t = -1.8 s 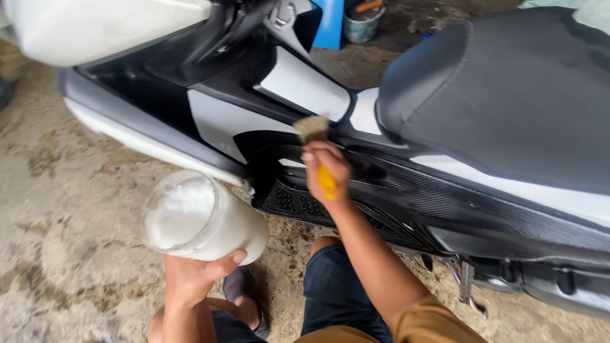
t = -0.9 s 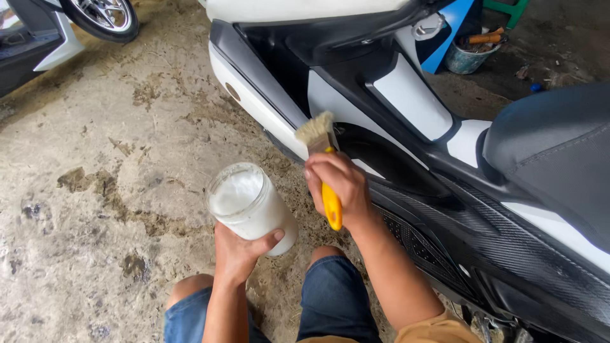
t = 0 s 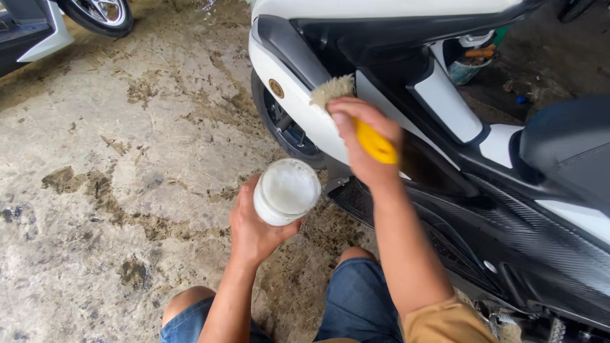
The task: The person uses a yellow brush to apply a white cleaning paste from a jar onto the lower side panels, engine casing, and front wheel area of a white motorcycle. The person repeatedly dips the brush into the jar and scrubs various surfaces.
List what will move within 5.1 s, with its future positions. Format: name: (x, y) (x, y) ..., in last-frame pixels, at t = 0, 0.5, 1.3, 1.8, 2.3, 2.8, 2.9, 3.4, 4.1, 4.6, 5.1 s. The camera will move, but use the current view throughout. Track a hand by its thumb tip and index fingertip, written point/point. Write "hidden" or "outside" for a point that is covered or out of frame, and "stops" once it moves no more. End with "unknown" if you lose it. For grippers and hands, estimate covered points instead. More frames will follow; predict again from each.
clear jar of white paste: (286, 192) (252, 175) (197, 130) (195, 136) (205, 139) (211, 148) (211, 149) (209, 154) (207, 162) (219, 159) (219, 153)
yellow-handled paint brush: (355, 122) (285, 190) (285, 105) (315, 110) (312, 159) (305, 172) (319, 181) (310, 178) (312, 192) (310, 189) (244, 150)
left hand: (299, 216)/(260, 174) (251, 193)/(226, 149) (214, 157)/(198, 126) (206, 164)/(200, 135) (215, 165)/(210, 136) (220, 173)/(215, 143) (221, 172)/(214, 142) (222, 177)/(219, 149) (214, 186)/(213, 162) (223, 185)/(225, 157) (221, 170)/(207, 130)
right hand: (339, 115)/(334, 110) (263, 183)/(265, 181) (275, 87)/(274, 83) (312, 105)/(308, 98) (306, 161)/(300, 161) (294, 166)/(295, 165) (298, 173)/(300, 170) (298, 177)/(302, 175) (309, 205)/(309, 195) (305, 192)/(305, 186) (243, 156)/(252, 145)

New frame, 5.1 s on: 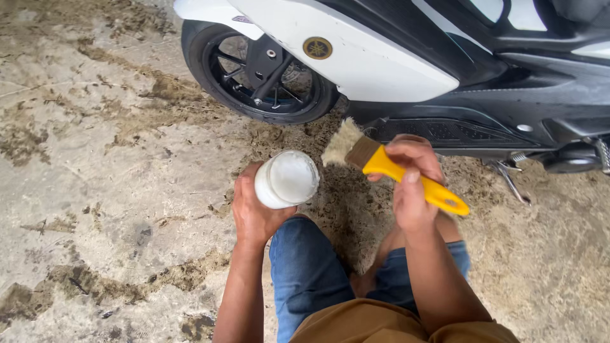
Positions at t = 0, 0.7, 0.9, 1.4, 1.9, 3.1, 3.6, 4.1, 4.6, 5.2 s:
clear jar of white paste: (287, 180) (245, 116) (209, 85) (151, 65) (148, 59) (177, 67) (175, 69) (205, 78) (225, 92) (222, 83)
yellow-handled paint brush: (389, 166) (328, 133) (280, 111) (251, 69) (217, 63) (239, 55) (237, 85) (296, 95) (233, 87) (261, 100)
left hand: (296, 197)/(258, 162) (259, 134)/(217, 105) (236, 108)/(181, 79) (190, 82)/(166, 68) (160, 69)/(149, 59) (197, 86)/(170, 61) (195, 85)/(171, 58) (216, 97)/(199, 66) (230, 115)/(210, 66) (228, 105)/(206, 66)
right hand: (406, 174)/(388, 155) (321, 137)/(322, 121) (276, 123)/(272, 109) (242, 74)/(242, 66) (212, 62)/(216, 57) (217, 52)/(228, 58) (228, 80)/(232, 88) (284, 88)/(298, 91) (228, 112)/(229, 95) (286, 108)/(276, 104)

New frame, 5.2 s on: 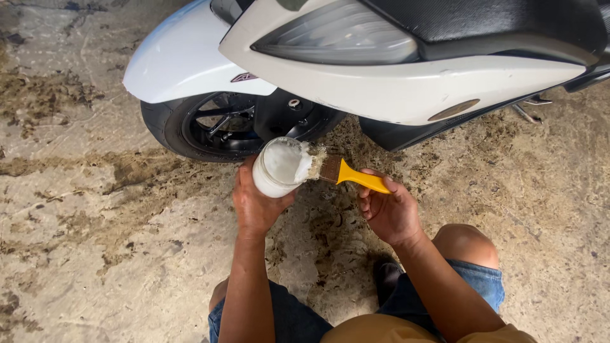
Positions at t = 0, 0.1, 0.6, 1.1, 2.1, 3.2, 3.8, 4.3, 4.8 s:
clear jar of white paste: (281, 167) (281, 167) (289, 170) (295, 173) (297, 173) (299, 181) (295, 176) (290, 184) (276, 185)
yellow-handled paint brush: (344, 172) (343, 173) (339, 186) (357, 188) hidden hidden hidden hidden (353, 154)
left hand: (296, 187)/(256, 156) (298, 187)/(258, 155) (293, 187)/(258, 154) (302, 194)/(268, 159) (311, 194)/(274, 159) (317, 200)/(276, 163) (316, 203)/(276, 167) (310, 208)/(268, 171) (301, 211)/(265, 172)
right hand: (388, 176)/(365, 172) (381, 182)/(364, 176) (381, 201)/(368, 191) (389, 205)/(380, 194) (363, 103)/(355, 109) (368, 77)/(361, 81) (368, 115)/(360, 117) (368, 115)/(359, 115) (355, 156)/(344, 159)

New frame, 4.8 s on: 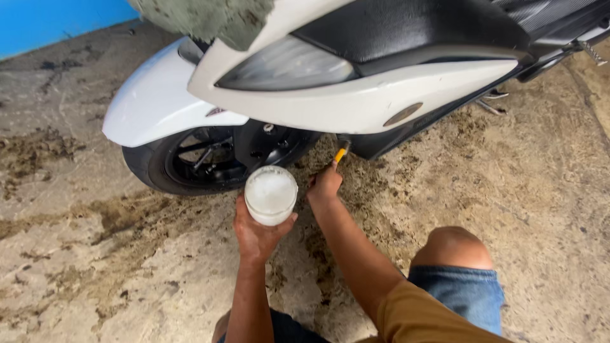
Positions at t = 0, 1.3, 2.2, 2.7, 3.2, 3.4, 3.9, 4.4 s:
clear jar of white paste: (271, 195) (264, 196) (267, 201) (258, 201) (242, 199) (245, 203) (241, 199) (233, 197)
yellow-handled paint brush: (338, 156) (327, 162) (345, 144) (348, 143) (352, 142) (354, 141) (354, 131) (323, 143)
left hand: (297, 215)/(258, 185) (288, 217)/(251, 189) (292, 217)/(253, 188) (286, 216)/(246, 190) (275, 216)/(232, 189) (274, 215)/(233, 188) (275, 212)/(228, 187) (266, 209)/(228, 189)
right hand: (340, 157)/(330, 162) (327, 178)/(316, 181) (344, 136)/(335, 141) (350, 140)/(348, 139) (358, 130)/(352, 131) (353, 137)/(342, 141) (350, 130)/(344, 134) (318, 167)/(329, 146)

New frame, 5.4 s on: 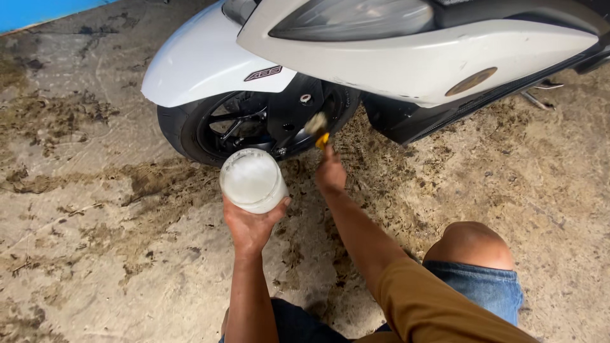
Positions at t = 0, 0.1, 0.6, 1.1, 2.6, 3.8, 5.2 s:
clear jar of white paste: (254, 181) (250, 188) (223, 190) (181, 199) (166, 206) (187, 228) (143, 175)
yellow-handled paint brush: (322, 138) (314, 144) (308, 149) (251, 153) (222, 146) (244, 124) (228, 163)
left hand: (286, 204)/(246, 174) (282, 203)/(240, 173) (260, 206)/(221, 182) (224, 208)/(184, 193) (206, 210)/(154, 201) (220, 237)/(177, 216) (183, 185)/(148, 167)
right hand: (325, 157)/(326, 142) (320, 155)/(322, 137) (306, 173)/(312, 159) (259, 168)/(260, 162) (229, 159)/(232, 135) (230, 136)/(236, 129) (222, 155)/(231, 150)

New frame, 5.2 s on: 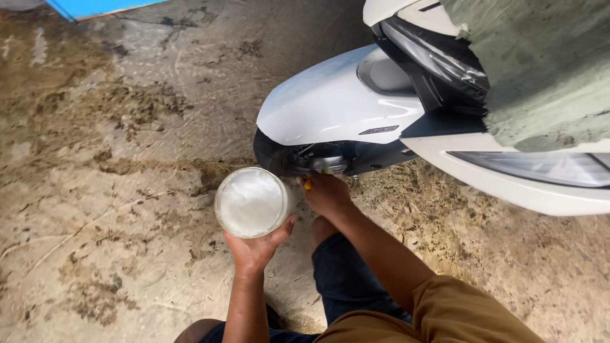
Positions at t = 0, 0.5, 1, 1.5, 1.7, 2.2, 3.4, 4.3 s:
clear jar of white paste: (255, 202) (244, 178) (255, 181) (251, 179) (247, 179) (262, 169) (235, 185) (200, 168)
yellow-handled paint brush: (308, 183) (355, 192) (415, 173) (378, 166) (354, 181) (408, 194) (362, 160) (310, 226)
left hand: (293, 221)/(257, 192) (271, 202)/(246, 168) (281, 205)/(259, 168) (279, 204)/(257, 170) (276, 204)/(251, 170) (284, 195)/(269, 160) (253, 218)/(242, 177) (218, 200)/(187, 143)
right hand: (305, 175)/(311, 169) (357, 187)/(351, 187) (405, 152)/(397, 150) (388, 160)/(379, 172) (369, 177)/(362, 187) (428, 189)/(418, 182) (349, 158)/(343, 157) (281, 223)/(301, 218)

